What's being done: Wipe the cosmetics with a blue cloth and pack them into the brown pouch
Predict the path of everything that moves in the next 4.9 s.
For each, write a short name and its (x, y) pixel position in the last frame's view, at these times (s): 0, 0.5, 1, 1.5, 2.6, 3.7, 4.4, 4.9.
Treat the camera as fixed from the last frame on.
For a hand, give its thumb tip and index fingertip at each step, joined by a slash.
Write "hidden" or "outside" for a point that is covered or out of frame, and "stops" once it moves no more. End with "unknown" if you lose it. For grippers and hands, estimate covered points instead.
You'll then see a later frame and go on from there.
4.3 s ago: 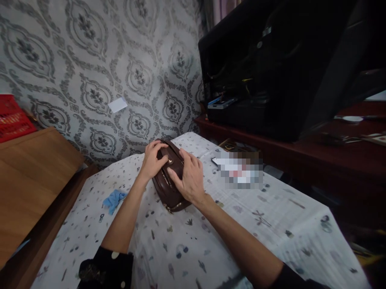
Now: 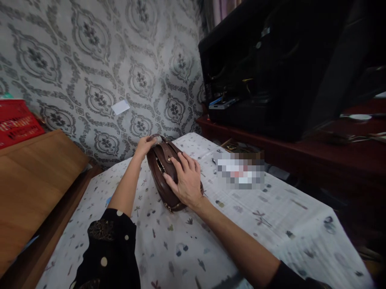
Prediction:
left hand: (159, 138)/(157, 140) (152, 143)/(150, 146) (156, 143)/(155, 143) (167, 139)/(163, 141) (155, 146)/(148, 151) (169, 141)/(164, 144) (169, 141)/(164, 145) (154, 149)/(148, 154)

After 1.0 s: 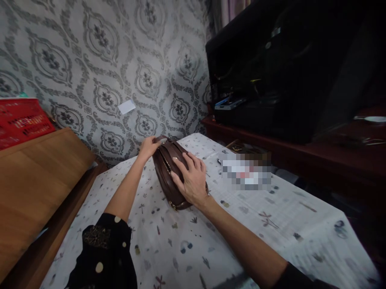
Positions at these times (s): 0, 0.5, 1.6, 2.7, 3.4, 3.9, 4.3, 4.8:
left hand: (161, 142)/(160, 142) (173, 138)/(168, 140) (161, 145)/(154, 150) (174, 140)/(170, 143) (174, 141)/(170, 144) (160, 148)/(154, 152) (161, 150)/(157, 154) (162, 153)/(162, 154)

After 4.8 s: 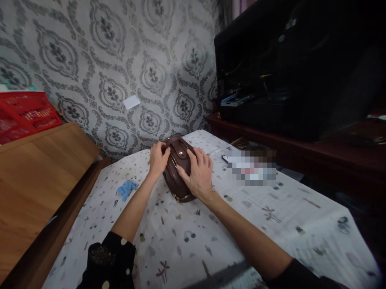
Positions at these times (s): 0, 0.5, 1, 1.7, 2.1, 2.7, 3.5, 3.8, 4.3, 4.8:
left hand: (168, 148)/(168, 149) (175, 138)/(173, 136) (179, 136)/(178, 139) (170, 143)/(168, 144) (165, 143)/(162, 150) (176, 143)/(176, 140) (185, 138)/(183, 143) (180, 141)/(178, 143) (169, 146)/(166, 151) (170, 147)/(168, 152)
right hand: (179, 164)/(186, 151) (178, 172)/(183, 156) (178, 171)/(184, 157) (179, 171)/(183, 156) (181, 169)/(183, 156) (190, 165)/(196, 150) (191, 164)/(189, 156) (190, 164)/(190, 155) (182, 167)/(190, 154) (182, 167)/(190, 154)

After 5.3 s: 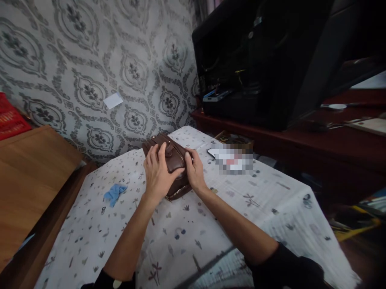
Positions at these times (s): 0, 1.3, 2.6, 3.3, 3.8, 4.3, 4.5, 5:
left hand: (179, 166)/(165, 143) (172, 150)/(170, 140) (154, 149)/(153, 151) (156, 152)/(153, 157) (174, 155)/(171, 140) (175, 144)/(173, 146) (174, 140)/(172, 145) (175, 142)/(171, 148)
right hand: (187, 153)/(183, 151) (177, 166)/(188, 150) (174, 172)/(182, 152) (173, 171)/(183, 151) (173, 172)/(188, 151) (177, 168)/(186, 152) stops

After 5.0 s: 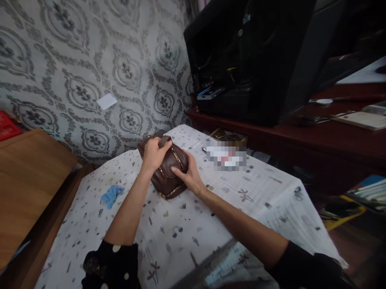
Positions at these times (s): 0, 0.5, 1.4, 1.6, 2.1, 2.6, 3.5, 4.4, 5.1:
left hand: (170, 141)/(167, 147) (152, 152)/(151, 156) (172, 148)/(172, 149) (169, 144)/(169, 148) (169, 149)/(170, 148) (154, 157)/(155, 160) (173, 158)/(179, 153) (170, 146)/(169, 149) (161, 156)/(160, 155)
right hand: (172, 167)/(181, 150) (169, 171)/(182, 150) (173, 168)/(181, 149) (175, 166)/(181, 150) (175, 166)/(181, 149) (170, 171)/(182, 150) (170, 171)/(181, 149) (172, 169)/(181, 149) (168, 175)/(182, 149)

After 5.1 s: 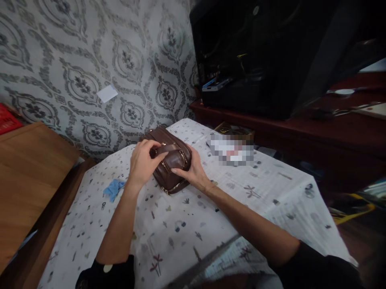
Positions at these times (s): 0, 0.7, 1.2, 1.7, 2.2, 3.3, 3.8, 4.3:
brown leather zip pouch: (168, 159) (167, 160) (165, 159) (166, 159) (167, 157) (163, 159) (159, 161) (157, 163)
left hand: (164, 150)/(162, 149) (163, 158)/(160, 166) (164, 166)/(159, 156) (164, 170)/(156, 152) (173, 170)/(161, 150) (173, 169)/(159, 152) (173, 169)/(155, 153) (169, 168)/(153, 153)
right hand: (171, 170)/(185, 143) (171, 168)/(185, 143) (177, 161)/(183, 143) (178, 160)/(182, 144) (178, 159)/(184, 143) (182, 148)/(186, 154) (167, 168)/(170, 166) (161, 164)/(159, 159)

